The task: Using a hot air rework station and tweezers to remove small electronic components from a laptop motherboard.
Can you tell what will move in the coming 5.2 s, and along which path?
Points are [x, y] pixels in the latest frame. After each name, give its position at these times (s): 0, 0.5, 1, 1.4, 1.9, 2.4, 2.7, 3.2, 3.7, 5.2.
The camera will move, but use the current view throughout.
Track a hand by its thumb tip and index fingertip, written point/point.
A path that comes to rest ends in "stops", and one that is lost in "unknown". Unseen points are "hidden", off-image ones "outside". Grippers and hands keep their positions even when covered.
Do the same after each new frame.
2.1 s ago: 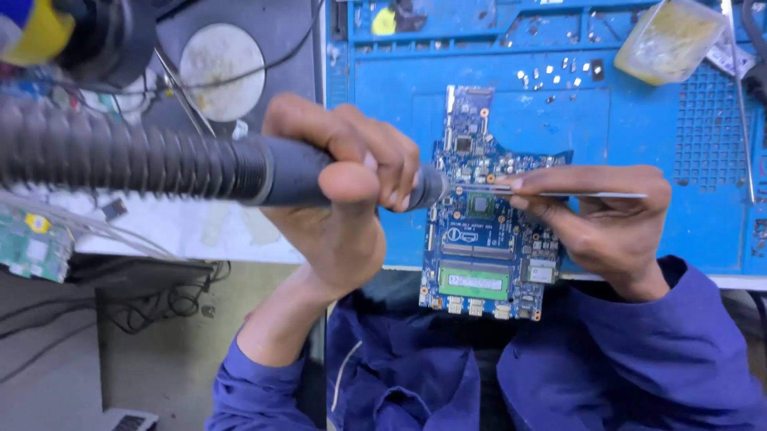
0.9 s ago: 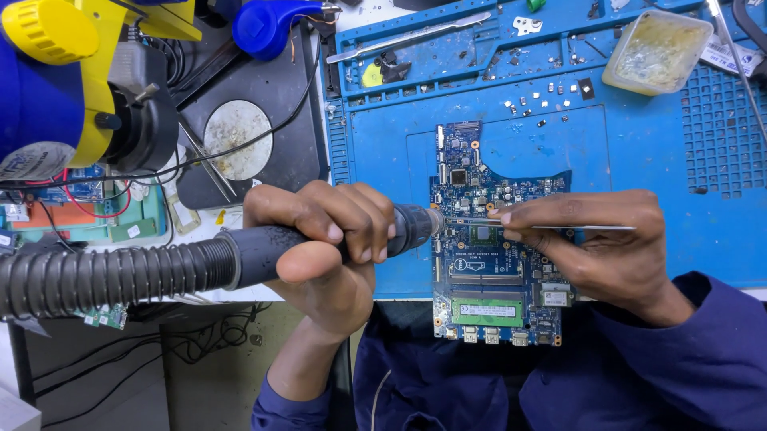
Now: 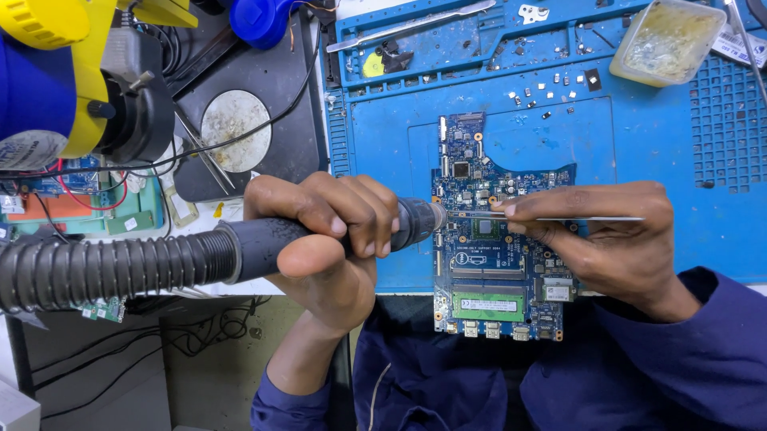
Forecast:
hot air gun with ribbed hose: [314, 239] [314, 239] [312, 240] [306, 241] [307, 241] [307, 241] [309, 238] [317, 243] [394, 247] [378, 236]
left hand: [309, 254]/[326, 225] [305, 256]/[326, 227] [313, 247]/[322, 229] [299, 257]/[321, 228] [302, 250]/[321, 228] [302, 261]/[319, 230] [308, 249]/[321, 223] [316, 255]/[332, 228] [458, 244]/[420, 211] [419, 233]/[400, 206]

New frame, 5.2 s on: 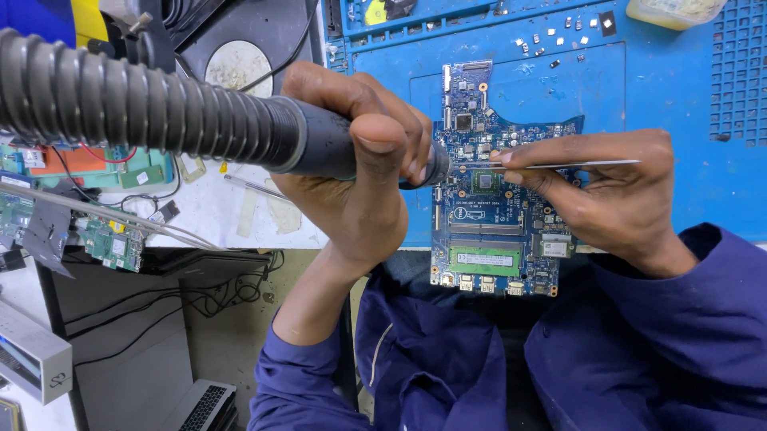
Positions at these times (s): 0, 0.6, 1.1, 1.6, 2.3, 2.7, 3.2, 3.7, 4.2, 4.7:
hot air gun with ribbed hose: [348, 147] [339, 151] [326, 154] [324, 155] [326, 155] [324, 153] [325, 151] [319, 152] [313, 157] [301, 163]
metal tweezers: [546, 165] [551, 163] [548, 165] [549, 166] [548, 165] [548, 164] [549, 163] [550, 163] [558, 163] [677, 153]
left hand: [379, 133]/[376, 126] [370, 143]/[370, 132] [357, 147]/[359, 134] [361, 146]/[360, 135] [360, 146]/[360, 136] [357, 147]/[360, 135] [359, 148]/[361, 134] [352, 147]/[355, 135] [346, 157]/[349, 141] [334, 160]/[353, 140]
right hand: [505, 170]/[511, 150] [507, 169]/[514, 149] [504, 169]/[510, 151] [506, 169]/[510, 152] [506, 170]/[512, 151] [505, 168]/[508, 151] [505, 169]/[511, 150] [508, 169]/[512, 147] [517, 171]/[523, 144] [637, 151]/[642, 147]

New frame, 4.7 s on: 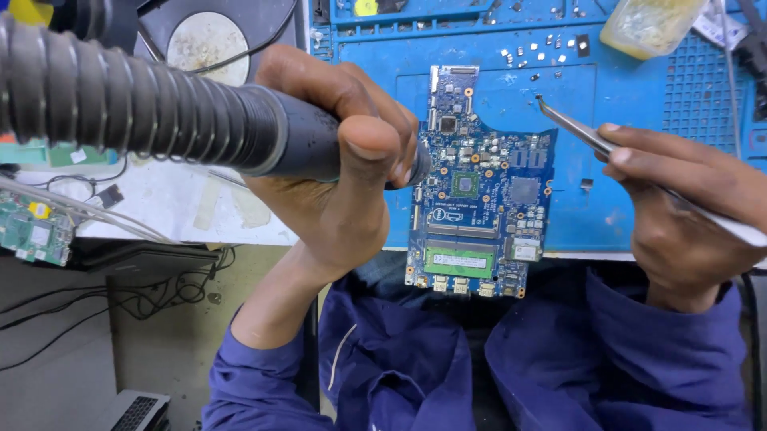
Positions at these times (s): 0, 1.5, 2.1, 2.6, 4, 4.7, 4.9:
hot air gun with ribbed hose: [324, 142] [306, 177] [257, 201] [278, 190] [326, 178] stops
metal tweezers: [641, 168] [603, 149] [625, 191] [539, 178] [537, 191] stops
left hand: [373, 140]/[374, 125] [368, 188]/[349, 158] [303, 209]/[307, 200] [349, 209]/[331, 174] [396, 193]/[382, 193] [401, 198]/[380, 197] [398, 201]/[372, 196]
right hand: [606, 164]/[612, 160] [598, 137]/[582, 130] [581, 184]/[596, 166] [494, 185]/[504, 165] [494, 197]/[504, 184] stops

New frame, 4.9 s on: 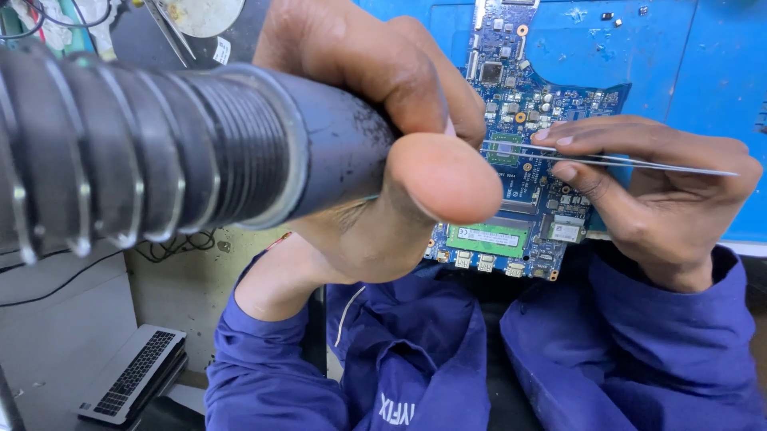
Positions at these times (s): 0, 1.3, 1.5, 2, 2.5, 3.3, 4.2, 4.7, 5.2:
hot air gun with ribbed hose: [350, 145] [365, 147] [375, 141] [370, 133] [365, 137] [438, 176] [432, 171] stops
metal tweezers: [602, 159] [600, 178] [601, 178] [600, 177] [596, 178] [589, 174] stops
left hand: [471, 191]/[412, 170] [424, 86]/[395, 103] [416, 90]/[390, 106] [494, 164]/[429, 166] [492, 183]/[422, 163] [471, 205]/[426, 142] [466, 189]/[427, 139] [471, 198]/[427, 139] [470, 195]/[426, 145]
right hand: [546, 160]/[560, 144] [540, 166]/[551, 160] [541, 164]/[554, 161] [540, 168]/[552, 159] [541, 171]/[550, 159] [545, 179]/[548, 163] stops

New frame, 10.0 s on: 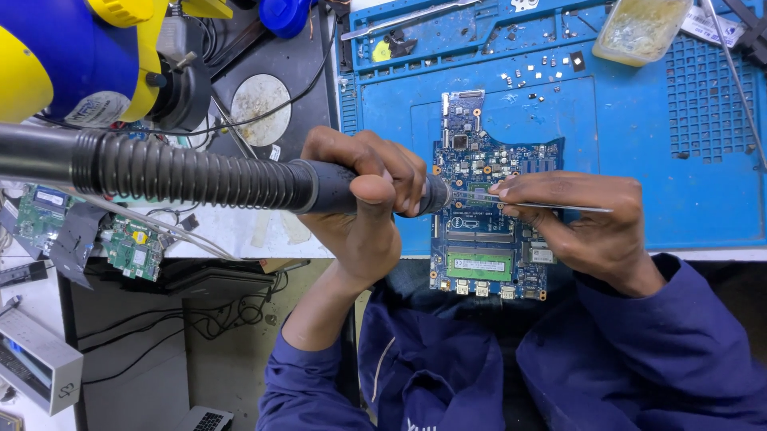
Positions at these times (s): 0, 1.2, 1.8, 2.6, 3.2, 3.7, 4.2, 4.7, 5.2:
hot air gun with ribbed hose: [362, 190] [359, 190] [357, 191] [297, 207] [302, 203] [305, 202] [295, 208] stops
metal tweezers: [532, 202] [532, 202] [543, 199] [617, 163] [592, 154] [622, 145] [623, 105] [611, 110] [596, 137]
tiny dark chip: hidden hidden [456, 186] [545, 102] [537, 93] stops
left hand: [377, 190]/[378, 179] [374, 190]/[373, 179] [372, 194]/[372, 179] [302, 210]/[316, 198] [317, 209]/[321, 192] [321, 211]/[326, 190] [310, 214]/[320, 195] [306, 214]/[321, 195] [315, 209]/[324, 195]
right hand: [503, 209]/[503, 200] [501, 209]/[502, 200] [513, 204]/[516, 193] [600, 151]/[588, 153] [596, 143]/[569, 146] [594, 133]/[600, 120] [589, 94]/[604, 86] [577, 101]/[591, 93] [577, 126]/[572, 128]

